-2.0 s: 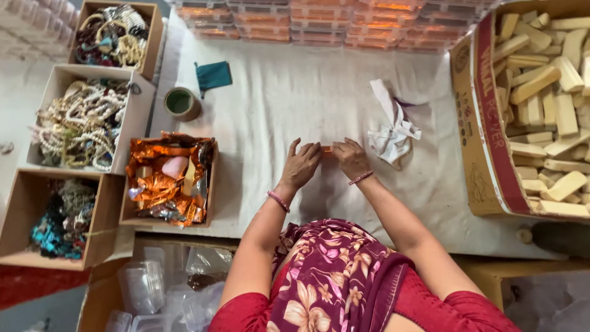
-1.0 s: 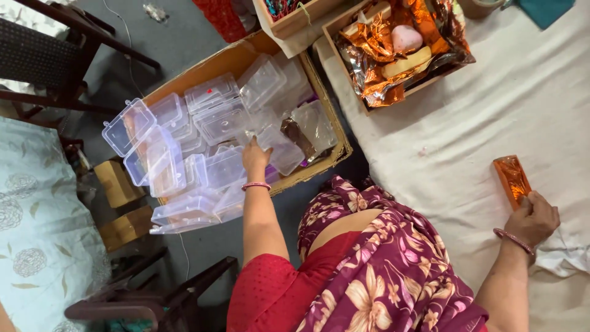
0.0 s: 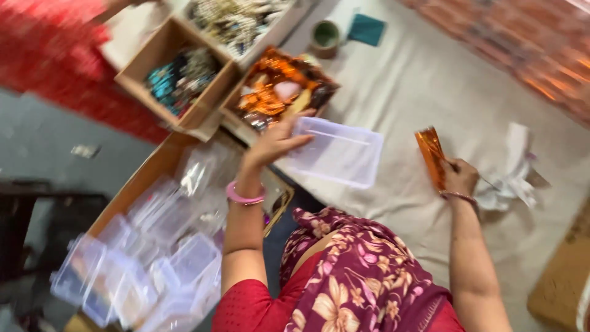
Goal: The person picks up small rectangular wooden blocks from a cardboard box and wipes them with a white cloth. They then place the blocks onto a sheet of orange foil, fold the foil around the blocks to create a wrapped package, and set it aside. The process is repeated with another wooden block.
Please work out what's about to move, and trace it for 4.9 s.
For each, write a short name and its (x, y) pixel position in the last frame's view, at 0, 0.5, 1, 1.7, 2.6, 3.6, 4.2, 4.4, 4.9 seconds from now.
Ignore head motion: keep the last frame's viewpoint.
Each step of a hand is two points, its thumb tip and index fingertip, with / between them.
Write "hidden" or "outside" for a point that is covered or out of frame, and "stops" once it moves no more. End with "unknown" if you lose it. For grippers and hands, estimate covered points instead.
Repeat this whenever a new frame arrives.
orange foil package: (431, 158) (475, 171) (470, 149) (462, 113) (447, 142) (446, 141) (514, 118) stops
clear plastic hinged box: (334, 152) (434, 139) (432, 141) (431, 148) (439, 149) (443, 146) (480, 124) (484, 118) (517, 131)
left hand: (308, 138)/(310, 114) (389, 174)/(411, 117) (397, 168)/(404, 119) (384, 170)/(411, 112) (417, 148)/(420, 145) (416, 150)/(423, 137) (417, 137)/(406, 105) (391, 159)/(389, 132) (380, 141)/(383, 137)
right hand: (442, 160)/(446, 155) (469, 184)/(472, 178) (462, 163)/(463, 159) (462, 131)/(466, 125) (435, 151)/(435, 147) (435, 159)/(438, 145) (445, 154)/(441, 143) (450, 143)/(446, 135) (488, 180)/(500, 175)

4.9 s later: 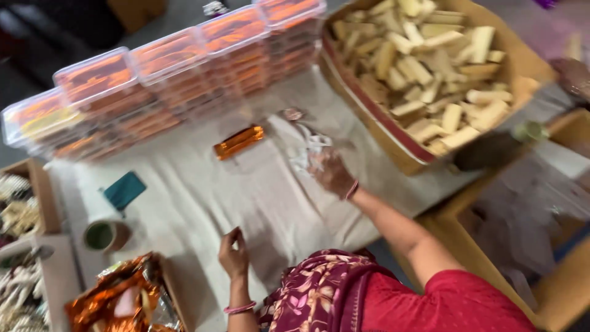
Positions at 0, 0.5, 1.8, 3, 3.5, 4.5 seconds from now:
white wiping cloth: (302, 146) (302, 146) (302, 146) (293, 166) (279, 207) (273, 217)
small wooden block: hidden hidden (285, 208) (293, 195) hidden hidden
left hand: (240, 232)/(238, 228) (263, 218)/(260, 214) (258, 245)/(254, 240) (287, 200)/(292, 189) (285, 205)/(293, 204) (278, 206)/(285, 199)
right hand: (311, 171)/(310, 162) (399, 121)/(391, 109) (294, 196)/(294, 174) (290, 163)/(289, 153) (282, 198)/(278, 181) (277, 213)/(268, 203)

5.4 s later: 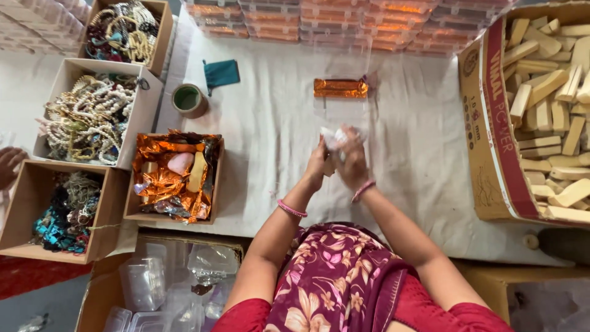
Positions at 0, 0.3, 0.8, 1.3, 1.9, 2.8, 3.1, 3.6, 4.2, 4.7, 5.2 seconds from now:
white wiping cloth: (336, 140) (343, 156) (326, 151) (329, 144) (350, 133) (348, 154) (329, 146) (350, 132) (354, 140) (329, 157) (336, 148)
small wooden block: (328, 166) (325, 155) (319, 138) (311, 163) (314, 159) (321, 149) (325, 152) (331, 155) (338, 160) (372, 153) (372, 153)
small wooden block: hidden hidden hidden hidden (342, 158) (348, 170) (345, 169) (339, 166) (332, 163) (325, 152) (324, 163)
left hand: (321, 136)/(339, 138) (328, 154)/(323, 141) (323, 139)/(326, 132) (332, 139)/(341, 131) (341, 147)/(348, 146) (322, 160)/(316, 141) (331, 150)/(331, 142) (321, 139)/(344, 139) (332, 152)/(338, 146) (308, 147)/(324, 152) (302, 147)/(329, 152)
right hand: (333, 151)/(333, 138) (347, 163)/(346, 150) (322, 161)/(329, 147) (329, 159)/(331, 137) (356, 135)/(357, 126) (355, 158)/(354, 147) (331, 154)/(333, 136) (336, 152)/(335, 137) (352, 145)/(356, 133) (322, 173)/(321, 157) (332, 160)/(328, 151)

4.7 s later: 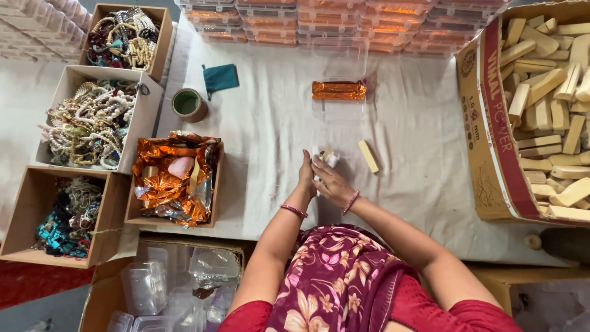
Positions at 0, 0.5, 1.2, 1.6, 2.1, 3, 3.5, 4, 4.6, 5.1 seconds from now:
white wiping cloth: (324, 160) (332, 151) (324, 155) (323, 160) (326, 158) (338, 149) (330, 152) (329, 155) (339, 151) (331, 145)
small wooden block: (322, 155) (320, 166) (318, 172) (316, 176) (316, 172) (318, 166) (317, 169) (318, 169) (320, 168) (325, 166)
left hand: (305, 151)/(321, 155) (298, 151)/(325, 156) (296, 152)/(326, 159) (296, 152)/(326, 158) (295, 150)/(325, 155) (296, 149)/(324, 155) (299, 149)/(325, 154) (299, 148)/(325, 153) (303, 148)/(327, 154) (326, 152)/(333, 150)
right hand: (318, 176)/(317, 160) (328, 163)/(324, 154) (322, 173)/(317, 161) (327, 175)/(319, 162) (325, 178)/(317, 163) (327, 167)/(319, 159) (326, 167)/(320, 157) (325, 171)/(320, 160) (329, 168)/(323, 156) (322, 167)/(319, 152)

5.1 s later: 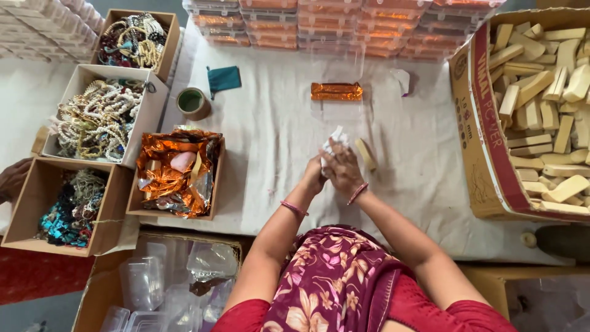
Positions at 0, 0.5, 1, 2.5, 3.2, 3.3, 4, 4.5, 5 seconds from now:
white wiping cloth: (333, 143) (338, 142) (343, 141) (324, 152) (332, 142) (345, 139) (352, 153) (356, 152) (335, 168)
small wooden block: (366, 154) (366, 154) (366, 154) (342, 140) (339, 157) (338, 160) (343, 151) stops
small wooden block: (327, 166) (332, 164) (338, 161) hidden hidden (330, 156) (324, 160) (324, 165) (319, 155)
left hand: (327, 152)/(334, 151) (329, 151)/(336, 152) (336, 159)/(340, 165) (326, 151)/(330, 143) (326, 150)/(337, 148) (335, 152)/(341, 148) (333, 170)/(317, 144) (318, 153)/(326, 149) (324, 156)/(315, 148)
right hand: (324, 165)/(321, 150) (332, 149)/(334, 138) (343, 138)/(344, 131) (325, 164)/(323, 148) (333, 154)/(332, 138) (347, 145)/(348, 132) (350, 163)/(345, 147) (353, 158)/(354, 146) (331, 170)/(332, 159)

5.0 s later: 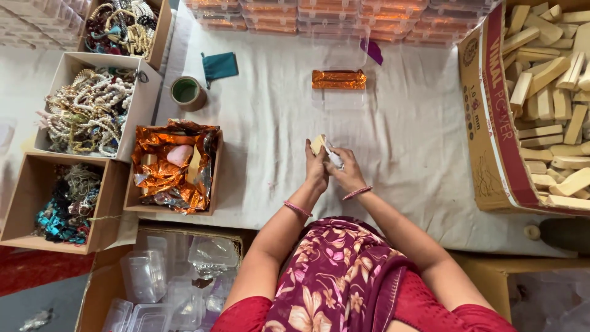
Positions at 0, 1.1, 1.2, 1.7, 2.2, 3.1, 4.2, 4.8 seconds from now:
white wiping cloth: (335, 159) (328, 154) (336, 150) (346, 143) (331, 152) (347, 132) stops
small wooden block: (347, 148) (347, 148) (347, 148) (347, 148) (347, 148) (358, 149) (347, 150) (335, 151)
small wooden block: (318, 145) (327, 157) (328, 158) (331, 157) (337, 154) (348, 149) (341, 152) (328, 153)
left hand: (324, 146)/(314, 137) (327, 167)/(319, 139) (328, 167)/(319, 138) (332, 166)/(319, 138) (328, 163)/(322, 140) (343, 152)/(346, 143) (345, 149)/(345, 135) (325, 145)/(329, 134)
right hand: (330, 161)/(332, 149) (338, 164)/(330, 154) (341, 161)/(335, 149) (342, 160)/(339, 148) (330, 165)/(327, 153) (364, 129)/(359, 128) (358, 130)/(343, 125) (349, 135)/(346, 129)

